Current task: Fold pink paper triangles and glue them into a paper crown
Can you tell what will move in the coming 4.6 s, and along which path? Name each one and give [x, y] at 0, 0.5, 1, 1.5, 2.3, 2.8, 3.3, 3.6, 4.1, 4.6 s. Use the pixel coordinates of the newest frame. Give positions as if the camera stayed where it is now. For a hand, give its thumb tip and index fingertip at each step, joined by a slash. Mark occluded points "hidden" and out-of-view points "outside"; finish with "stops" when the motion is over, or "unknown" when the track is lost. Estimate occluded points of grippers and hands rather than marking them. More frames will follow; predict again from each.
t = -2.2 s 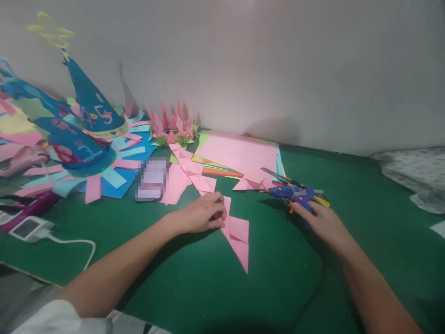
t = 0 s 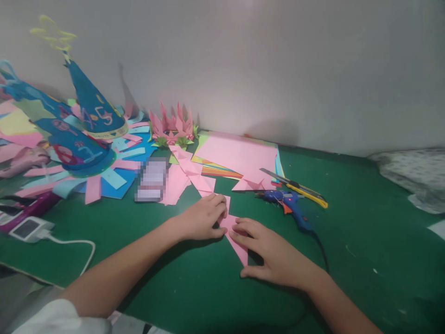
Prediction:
pink paper triangle chain: [208, 190] [204, 186] [202, 185] [201, 183] [198, 179] [198, 180] [198, 180] [198, 180] [201, 183] [203, 186]
folded pink paper triangle: [252, 183] [252, 183] [252, 183] [245, 186] [238, 173] [257, 212] [251, 236] [250, 234] [246, 241] [245, 243]
left hand: [225, 229]/[225, 220] [221, 221]/[223, 215] [224, 219]/[219, 212] [220, 213]/[223, 209] [221, 214]/[225, 207] [224, 219]/[223, 212] [223, 220]/[222, 212] [224, 216]/[226, 210] [230, 234]/[227, 210] [229, 235]/[228, 210]
right hand: [242, 277]/[229, 236] [234, 270]/[224, 229] [245, 219]/[234, 204] [249, 180]/[242, 173] [243, 172]/[239, 175] [266, 213]/[269, 221] [246, 222]/[246, 222] [244, 221]/[239, 217] [242, 224]/[235, 222] [239, 224]/[232, 221]

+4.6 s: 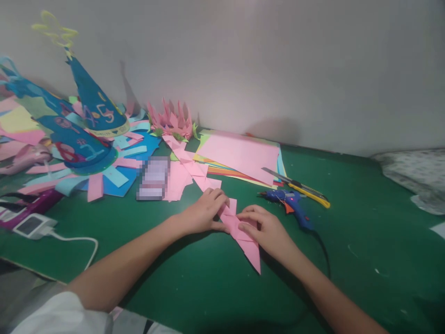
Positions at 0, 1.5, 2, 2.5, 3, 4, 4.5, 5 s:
blue hot glue gun: [291, 199] [291, 199] [291, 199] [291, 199] [291, 201] [272, 216] [269, 217] [268, 217]
left hand: [231, 233]/[229, 209] [231, 235]/[227, 218] [232, 237]/[227, 219] [232, 230]/[226, 220] [228, 220]/[230, 216] [227, 221]/[224, 216] stops
right hand: [241, 223]/[234, 220] [241, 226]/[236, 218] [241, 227]/[238, 222] [244, 223]/[242, 217] [289, 210]/[295, 210] [268, 223]/[282, 237] [265, 224]/[279, 237] [265, 226]/[278, 237]

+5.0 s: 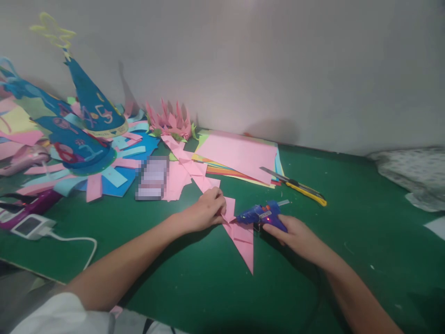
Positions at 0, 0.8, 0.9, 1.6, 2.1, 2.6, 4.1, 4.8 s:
blue hot glue gun: [265, 215] [276, 205] [278, 203] [302, 194] [307, 197] stops
left hand: [227, 221]/[224, 214] [228, 220]/[229, 218] [227, 220]/[229, 218] [229, 225]/[229, 218] [228, 224]/[229, 217] [230, 225]/[228, 218] [223, 220]/[231, 218] [196, 176]/[200, 168]
right hand: [263, 224]/[275, 235] [276, 212]/[282, 227] [277, 211]/[283, 222] [300, 201]/[313, 206] [260, 222]/[251, 220] [239, 236]/[233, 235] [239, 233]/[229, 229] [243, 230]/[235, 231]

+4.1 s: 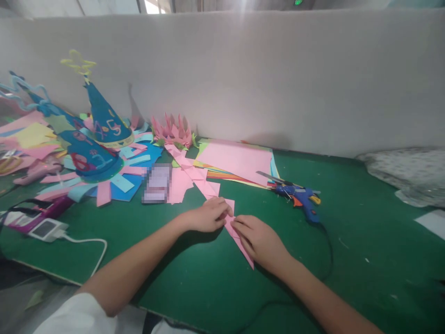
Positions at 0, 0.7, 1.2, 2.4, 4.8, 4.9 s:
pink paper triangle chain: [207, 190] [210, 193] [210, 192] [216, 188] [239, 185] [239, 187]
folded pink paper triangle: [240, 242] [244, 244] [244, 246] [264, 250] [292, 235] [292, 237]
left hand: [224, 219]/[231, 218] [198, 180]/[201, 172] [191, 172]/[183, 164] [191, 163]/[186, 161] [200, 156]/[198, 153] [202, 158]/[202, 159]
right hand: [239, 230]/[230, 227] [242, 227]/[235, 228] [235, 232]/[232, 216] [253, 232]/[246, 204] [277, 219]/[268, 203] [276, 221]/[267, 206]

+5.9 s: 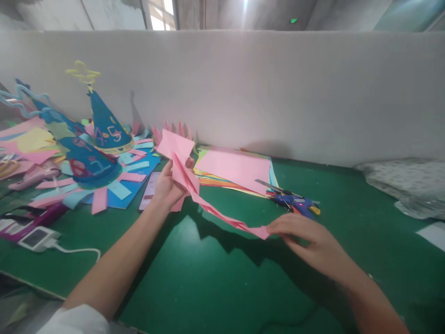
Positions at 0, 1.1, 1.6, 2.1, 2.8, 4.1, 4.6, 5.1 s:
pink paper triangle chain: [212, 211] [231, 236] [241, 245] [232, 260] [242, 240] [234, 238] stops
folded pink paper triangle: [259, 232] [287, 203] [324, 195] [276, 203] [272, 204] hidden hidden hidden
left hand: [174, 158]/[185, 159] [210, 191]/[205, 193] [217, 209]/[204, 216] [223, 210]/[217, 220] [224, 210]/[222, 206] [218, 231]/[223, 222] [225, 238]/[232, 227] [226, 239]/[234, 228]
right hand: [282, 233]/[267, 235] [288, 219]/[276, 225] [311, 217]/[318, 204] [275, 212]/[260, 202] [279, 211]/[273, 211] [251, 241]/[246, 236] [251, 230]/[251, 231] [253, 227]/[252, 226]

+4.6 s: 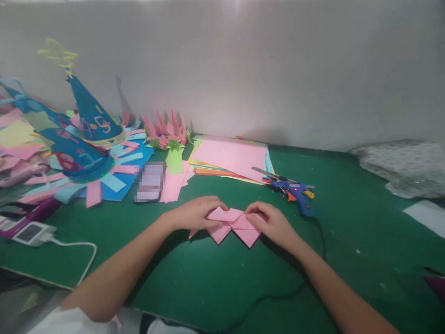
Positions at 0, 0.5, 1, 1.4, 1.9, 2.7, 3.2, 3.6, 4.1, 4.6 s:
left hand: [221, 224]/[229, 214] [223, 225]/[230, 214] [227, 227]/[229, 216] [226, 219]/[232, 213] [230, 226]/[233, 219] [229, 235]/[230, 224] [231, 225]/[230, 226] [228, 222]/[229, 224] [231, 230]/[229, 227] [228, 227]/[224, 227]
right hand: [247, 215]/[247, 216] [249, 213]/[248, 212] [247, 212]/[244, 211] [247, 213]/[244, 212] [248, 213]/[245, 212] [247, 214]/[243, 214] [242, 219]/[238, 220] [234, 230]/[235, 225] [234, 229]/[234, 230] [234, 228]/[238, 230]

